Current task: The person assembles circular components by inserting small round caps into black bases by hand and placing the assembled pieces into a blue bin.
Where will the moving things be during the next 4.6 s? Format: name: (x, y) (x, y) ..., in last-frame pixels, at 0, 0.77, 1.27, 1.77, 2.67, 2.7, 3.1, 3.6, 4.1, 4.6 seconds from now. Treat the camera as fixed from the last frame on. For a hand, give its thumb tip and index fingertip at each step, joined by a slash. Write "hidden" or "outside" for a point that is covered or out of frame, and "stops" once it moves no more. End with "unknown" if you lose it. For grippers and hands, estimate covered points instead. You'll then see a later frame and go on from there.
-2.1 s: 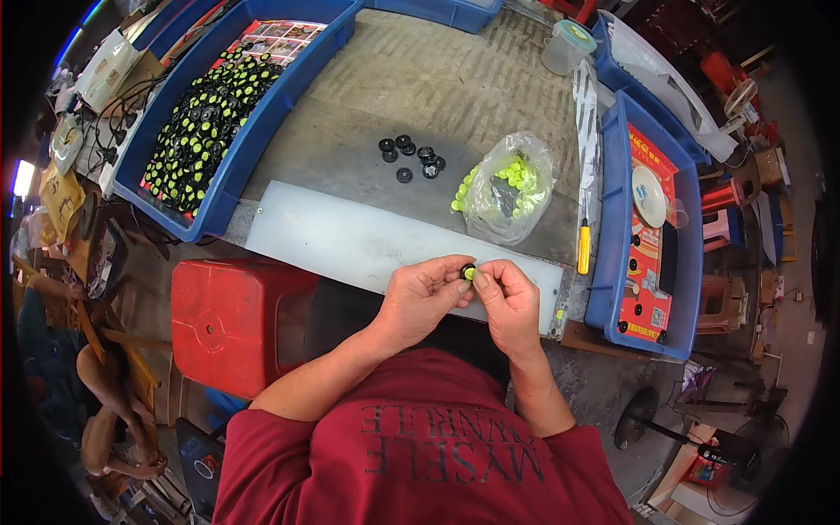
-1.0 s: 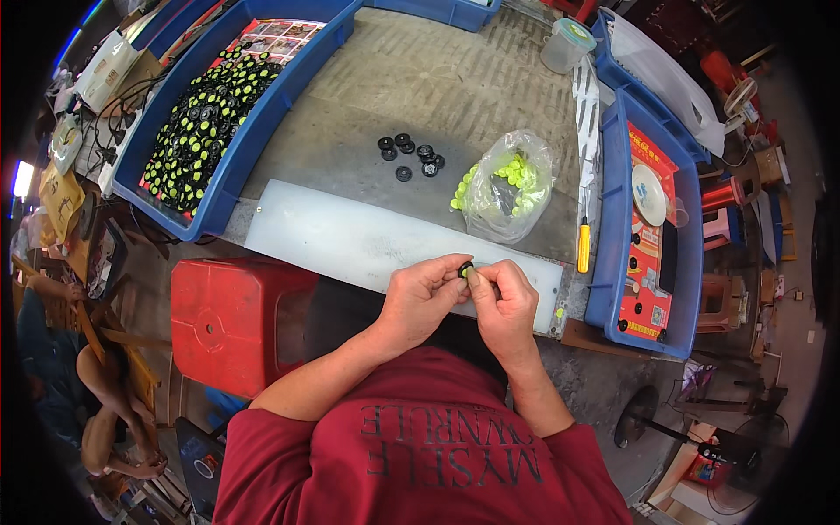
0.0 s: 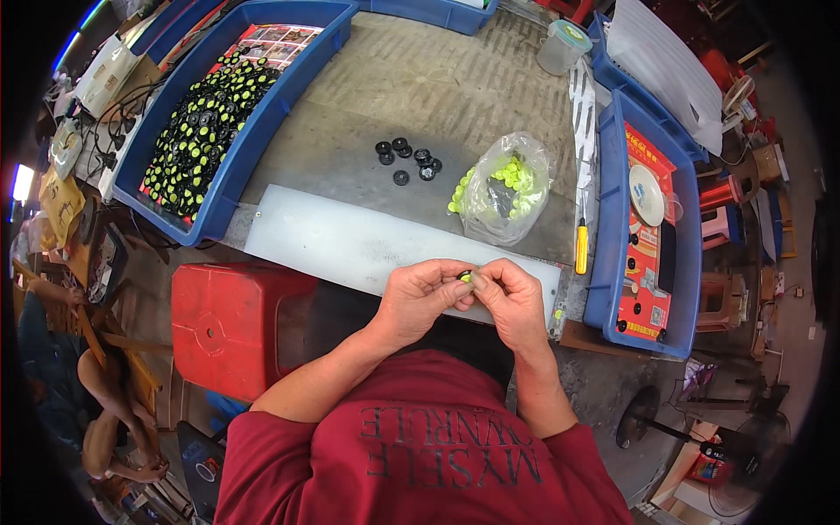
black round base with green cap: (466, 277) (464, 278) hidden hidden hidden hidden hidden (467, 301) hidden hidden
left hand: (466, 284)/(475, 267) (467, 286)/(473, 271) (471, 309)/(473, 303) (467, 316)/(471, 307) (470, 322)/(478, 319) (470, 322)/(479, 318) (477, 323)/(481, 319) (469, 305)/(479, 296) (471, 299)/(475, 296) (471, 317)/(474, 313)
right hand: (477, 275)/(474, 283) (480, 276)/(475, 287) (452, 293)/(480, 306) (454, 292)/(483, 309) (452, 316)/(491, 320) (453, 316)/(491, 320) (454, 327)/(494, 326) (509, 273)/(472, 301) (466, 289)/(482, 304) (450, 310)/(490, 317)

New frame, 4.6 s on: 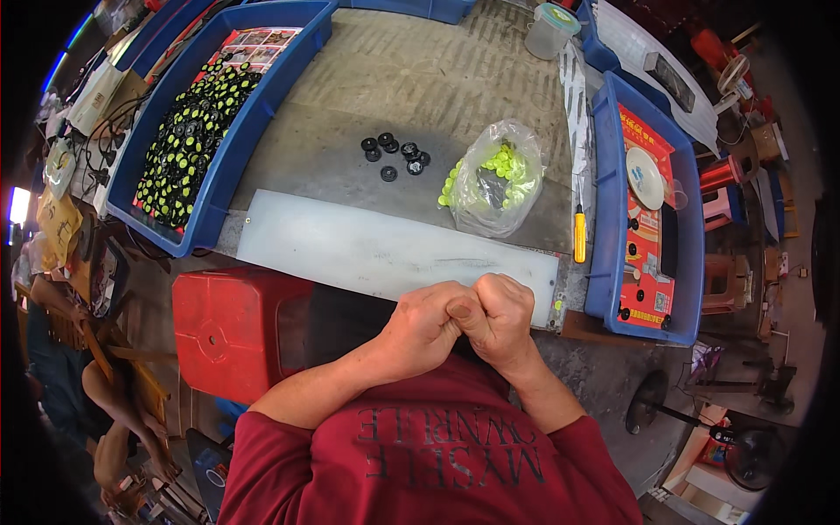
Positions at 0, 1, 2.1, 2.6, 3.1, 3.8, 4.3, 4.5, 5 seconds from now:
black round base with green cap: hidden hidden (465, 296) (465, 285) (463, 281) (451, 276) hidden hidden hidden
left hand: (466, 313)/(469, 310) (472, 322)/(478, 313) (463, 299)/(466, 268) (457, 281)/(462, 259) (454, 277)/(462, 264) (452, 282)/(454, 274) (463, 315)/(469, 298) (465, 324)/(470, 310) (469, 322)/(475, 313)
right hand: (442, 308)/(486, 313) (454, 309)/(492, 314) (474, 284)/(472, 294) (480, 272)/(473, 283) (479, 274)/(471, 282) (476, 281)/(464, 288) (450, 292)/(473, 303) (449, 303)/(480, 315) (455, 307)/(486, 316)

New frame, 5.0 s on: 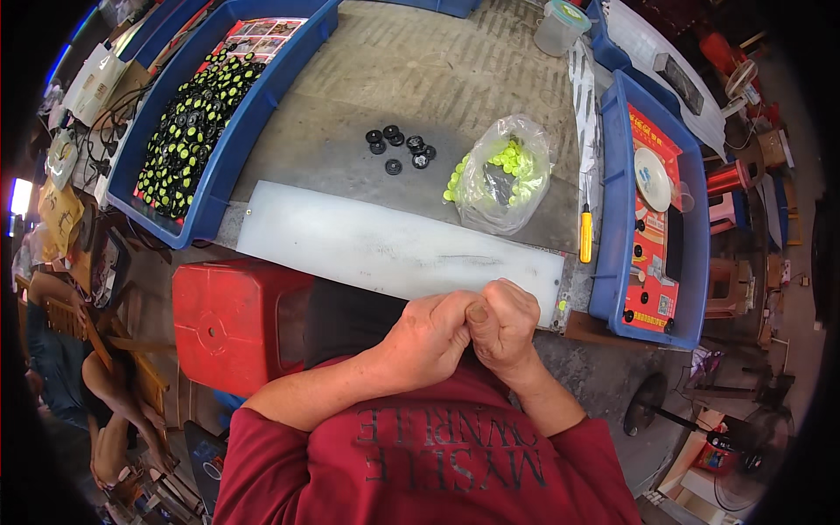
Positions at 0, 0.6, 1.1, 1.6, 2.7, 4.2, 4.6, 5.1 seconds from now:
left hand: (472, 321)/(479, 312) (482, 330)/(484, 322) (480, 320)/(488, 309) (473, 276)/(480, 266) (467, 279)/(476, 267) (477, 297)/(480, 292) (465, 288)/(473, 267) (463, 298)/(480, 267)
right hand: (459, 305)/(490, 315) (474, 306)/(489, 313) (479, 302)/(494, 309) (500, 261)/(487, 276) (483, 267)/(476, 277) (461, 281)/(491, 300) (490, 273)/(477, 287) (482, 274)/(472, 287)

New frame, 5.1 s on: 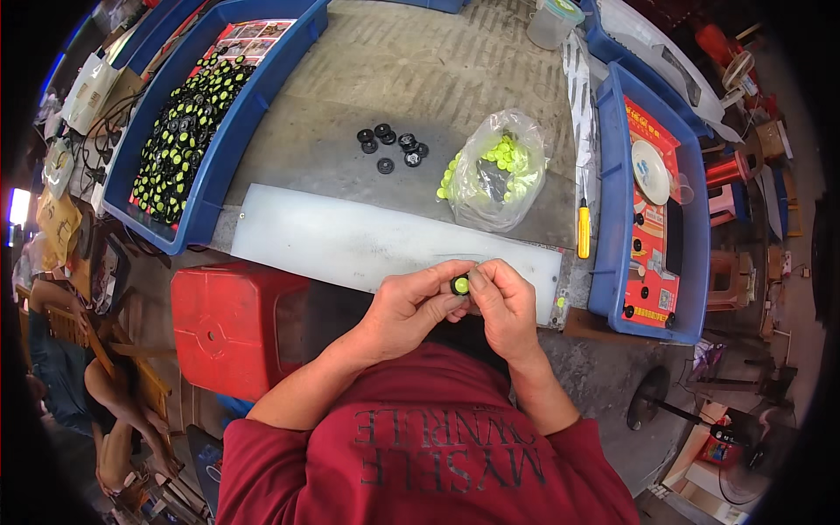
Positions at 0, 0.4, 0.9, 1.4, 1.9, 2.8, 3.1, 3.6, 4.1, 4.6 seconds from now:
left hand: (458, 297)/(474, 265) (457, 300)/(472, 267) (459, 300)/(473, 267) (457, 301)/(470, 268) (452, 290)/(470, 270) (454, 291)/(471, 269) (457, 290)/(471, 268) (458, 297)/(466, 277) (458, 319)/(461, 309) (462, 319)/(462, 316)
right hand: (476, 273)/(467, 286) (477, 273)/(467, 288) (477, 274)/(467, 289) (467, 285)/(469, 293) (472, 278)/(468, 291) (477, 278)/(468, 290) (476, 277)/(467, 290) (483, 271)/(476, 284) (432, 309)/(471, 311) (441, 305)/(476, 314)

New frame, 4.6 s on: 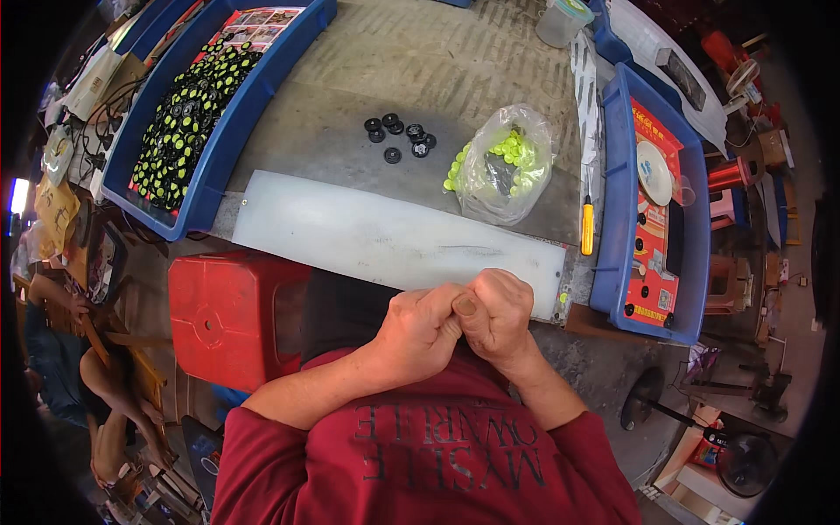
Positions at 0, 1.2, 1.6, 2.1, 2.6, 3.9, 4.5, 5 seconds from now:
black round base with green cap: hidden hidden (474, 293) (456, 291) (459, 290) (477, 317) (468, 288) (463, 288)
left hand: (468, 311)/(469, 308) (474, 310)/(474, 310) (474, 293)/(480, 286) (459, 302)/(467, 273) (457, 300)/(465, 273) (484, 355)/(491, 285) (468, 302)/(483, 262) (466, 302)/(472, 269)
right hand: (448, 296)/(481, 307) (453, 299)/(487, 307) (487, 277)/(481, 287) (470, 286)/(465, 298) (474, 281)/(467, 297) (466, 319)/(475, 329) (482, 277)/(457, 279) (477, 279)/(468, 291)

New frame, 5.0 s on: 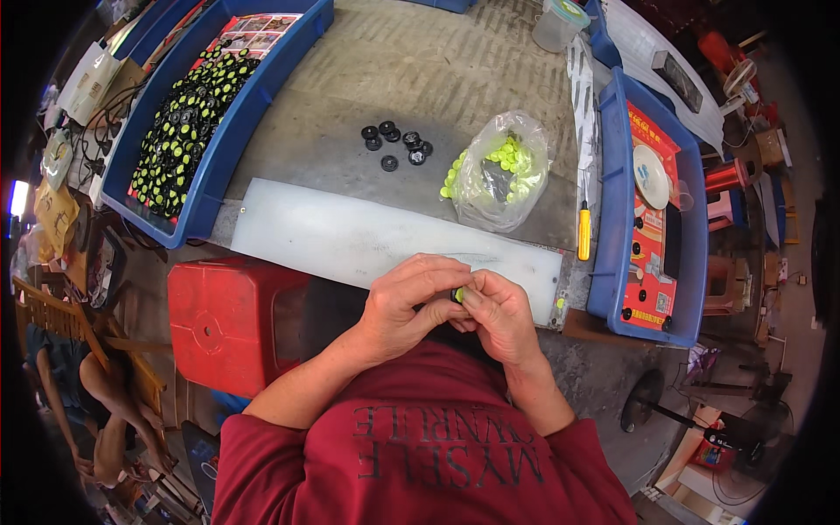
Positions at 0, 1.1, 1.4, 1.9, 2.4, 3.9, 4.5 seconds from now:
black round base with green cap: (459, 295) (472, 316) (466, 302) (466, 296) hidden hidden hidden
left hand: (462, 309)/(469, 276) (480, 341)/(494, 279) (470, 314)/(483, 272) (460, 297)/(462, 289) (459, 308)/(459, 306) (167, 120)/(168, 111) (385, 160)/(371, 158)
right hand: (474, 286)/(464, 298) (469, 316)/(467, 324) (475, 299)/(464, 303) (479, 282)/(472, 281) (436, 300)/(475, 309) (490, 264)/(479, 281) (486, 266)/(477, 282)

